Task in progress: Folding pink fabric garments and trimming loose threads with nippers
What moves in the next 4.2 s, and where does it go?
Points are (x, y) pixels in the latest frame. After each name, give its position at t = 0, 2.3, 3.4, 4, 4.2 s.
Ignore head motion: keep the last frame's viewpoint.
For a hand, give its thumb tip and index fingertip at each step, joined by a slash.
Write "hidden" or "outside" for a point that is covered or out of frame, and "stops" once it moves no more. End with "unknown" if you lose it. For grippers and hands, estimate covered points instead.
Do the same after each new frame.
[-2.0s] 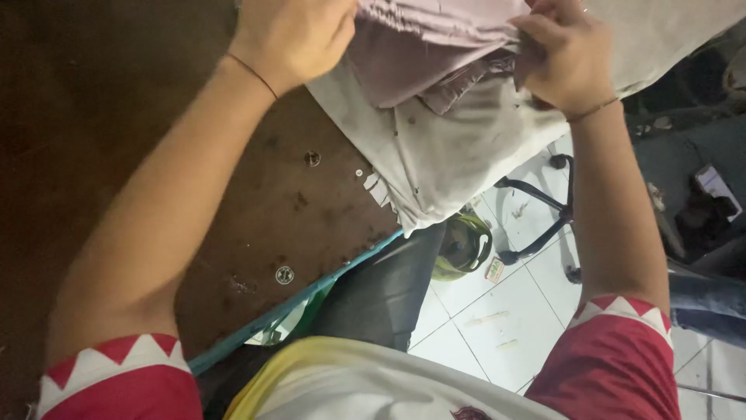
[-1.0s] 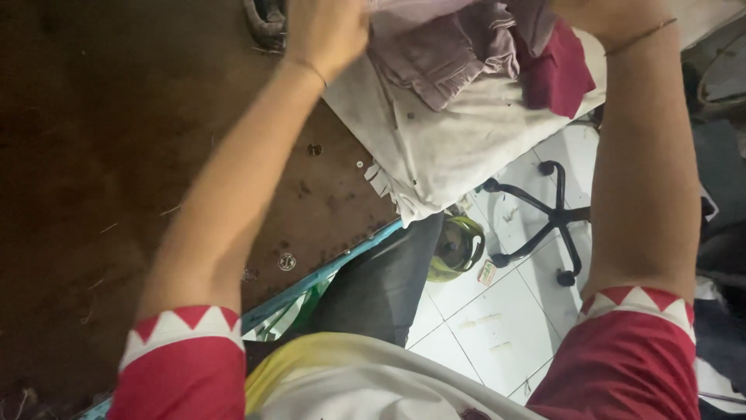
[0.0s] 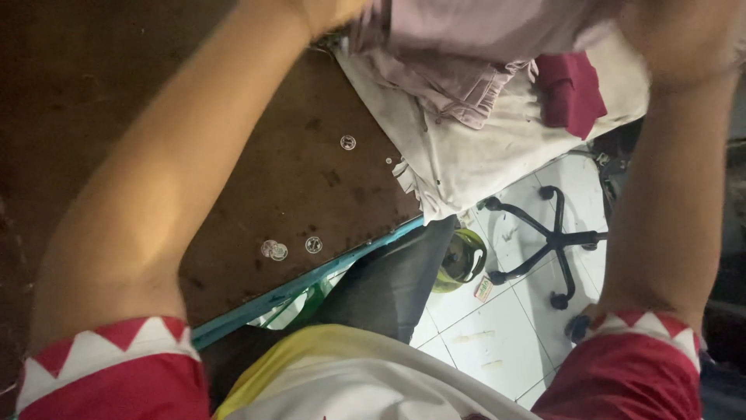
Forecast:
pink satin trousers: (490, 26) (167, 86) (165, 130) (154, 113) (154, 109)
black thread nippers: hidden hidden hidden (224, 37) (219, 85)
left hand: (375, 53)/(407, 21) (93, 154)/(47, 139) (150, 194)/(138, 173) unknown

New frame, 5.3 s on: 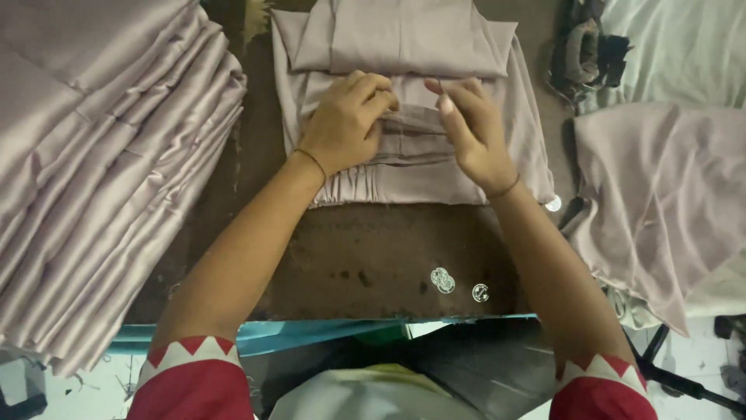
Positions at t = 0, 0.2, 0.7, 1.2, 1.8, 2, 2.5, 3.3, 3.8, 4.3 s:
black thread nippers: (444, 93) (442, 74) (506, 90) (518, 128) (543, 200) (459, 77) (434, 129) (431, 134) (421, 126) (415, 125)
left hand: (369, 113)/(389, 107) (385, 125)/(393, 109) (388, 118)/(395, 121) (393, 119)/(398, 121) (393, 116)/(396, 114) (391, 108)/(390, 106) (393, 105)/(391, 108) (394, 105)/(394, 106) (389, 100)/(389, 100) (392, 102)/(396, 99)
right hand: (443, 101)/(432, 97) (443, 85)/(426, 90) (476, 74)/(475, 109) (677, 235)/(616, 308) (589, 149)/(551, 193) (467, 77)/(439, 93) (427, 138)/(429, 124) (416, 142)/(420, 132) (405, 132)/(417, 117) (399, 126)/(409, 116)

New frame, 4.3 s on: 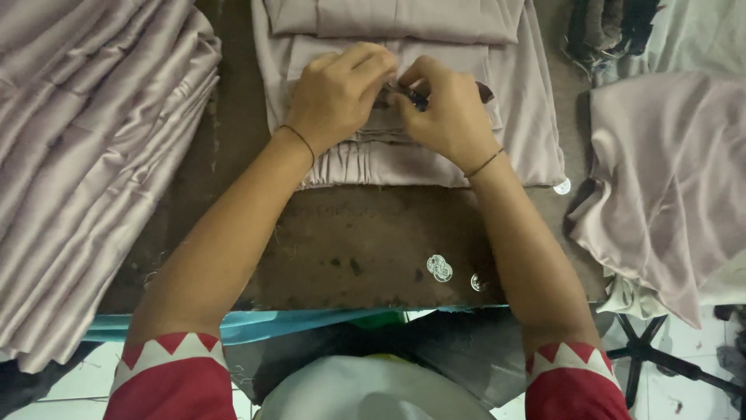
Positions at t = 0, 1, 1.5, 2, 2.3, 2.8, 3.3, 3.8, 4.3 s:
pink satin trousers: (403, 64) (413, 76) (415, 67) (407, 73) stops
black thread nippers: (413, 97) (455, 74) (450, 80) (430, 108) (442, 107) (444, 102) (449, 91) (415, 100) (426, 81)
left hand: (387, 70)/(391, 66) (206, 295)/(181, 336) (405, 104)/(401, 87) (384, 69)/(388, 78) (320, 49)/(317, 72) (378, 92)/(372, 83) (376, 88)/(375, 88) (354, 61)/(367, 60) (253, 3)/(252, 13)
right hand: (395, 98)/(407, 86) (450, 83)/(455, 74) (444, 87)/(450, 74) (420, 119)/(424, 99) (423, 116)/(426, 99) (425, 109)/(431, 92) (418, 84)/(426, 67) (394, 105)/(402, 85) (413, 86)/(419, 77)

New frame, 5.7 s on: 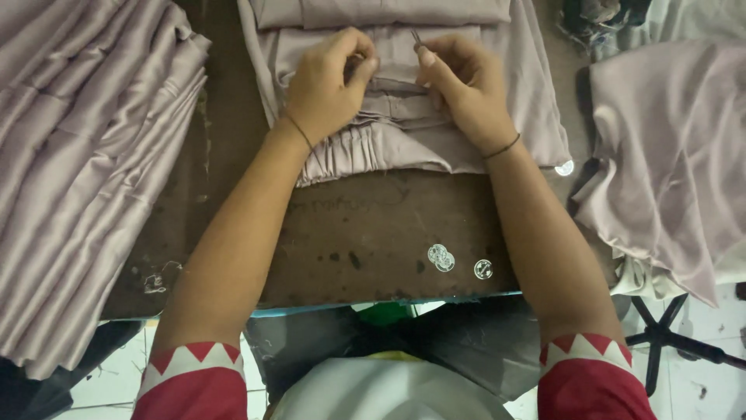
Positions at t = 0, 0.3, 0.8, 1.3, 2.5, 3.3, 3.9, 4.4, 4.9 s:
pink satin trousers: (399, 64) (398, 62) (394, 56) (400, 61) (393, 59) (391, 61) (372, 59) (394, 55) (400, 61)
black thread nippers: (420, 47) (421, 42) (431, 90) (431, 95) (427, 96) (426, 94) (416, 75) (462, 48) (501, 54)
left hand: (373, 64)/(374, 64) (385, 98)/(388, 93) (391, 78)/(386, 79) (391, 76)/(389, 78) (363, 92)/(354, 78) (360, 90)/(360, 86) (279, 13)/(297, 42) (394, 97)/(392, 80) (375, 69)/(359, 87)
right hand: (423, 53)/(418, 53) (425, 51)/(418, 53) (418, 101)/(423, 84) (412, 104)/(417, 87) (411, 111)/(416, 92) (409, 111)/(414, 92) (396, 86)/(409, 63) (453, 49)/(454, 42) (472, 57)/(484, 48)

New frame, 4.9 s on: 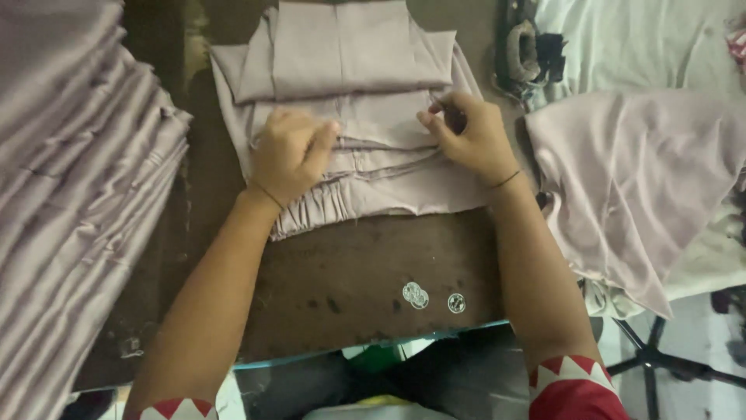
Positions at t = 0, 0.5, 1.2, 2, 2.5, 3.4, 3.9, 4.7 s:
black thread nippers: (446, 112) (403, 142) (378, 151) (388, 149) (394, 146) (385, 135) (390, 144) (384, 142)
left hand: (340, 131)/(328, 146) (356, 144)/(354, 141) (351, 135)/(354, 129) (298, 97)/(307, 100) (306, 158)/(301, 140) (282, 288)/(274, 207) (307, 147)/(306, 127) (218, 97)/(222, 105)
right hand: (423, 116)/(432, 108) (389, 151)/(384, 124) (377, 162)/(385, 149) (378, 158)/(381, 147) (384, 155)/(380, 145) (391, 143)/(386, 137) (388, 150)/(383, 142) (386, 148)/(385, 143)

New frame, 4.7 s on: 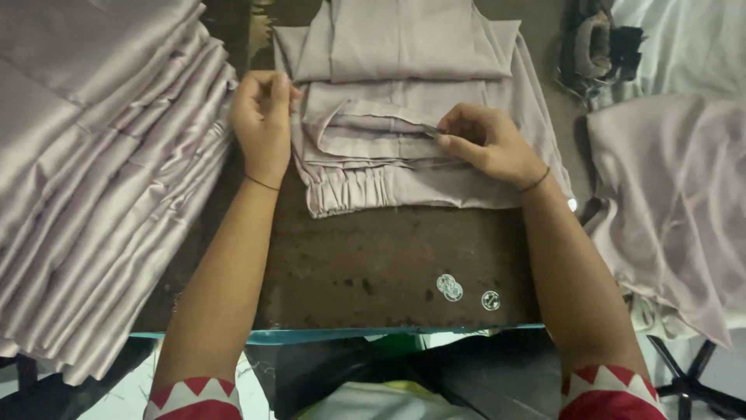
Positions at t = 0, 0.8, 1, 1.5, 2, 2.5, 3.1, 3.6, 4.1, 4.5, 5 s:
black thread nippers: (438, 134) (505, 122) (497, 133) (504, 107) (525, 101) (515, 109) (477, 123) (488, 117) (475, 144) stops
left hand: (284, 77)/(287, 85) (390, 154)/(389, 148) (364, 172)/(376, 136) (328, 117)/(328, 106) (413, 119)/(428, 104) (415, 156)/(414, 148) (421, 135)/(433, 131) (438, 152)/(436, 142) (437, 138)/(437, 133) (445, 139)/(442, 135) (446, 140)/(443, 136)
right hand: (440, 141)/(439, 136) (476, 129)/(479, 112) (487, 157)/(480, 121) (486, 114)/(492, 107) (505, 96)/(497, 83) (490, 112)/(494, 99) (465, 132)/(471, 122) (468, 128)/(476, 104) (467, 159)/(463, 138) stops

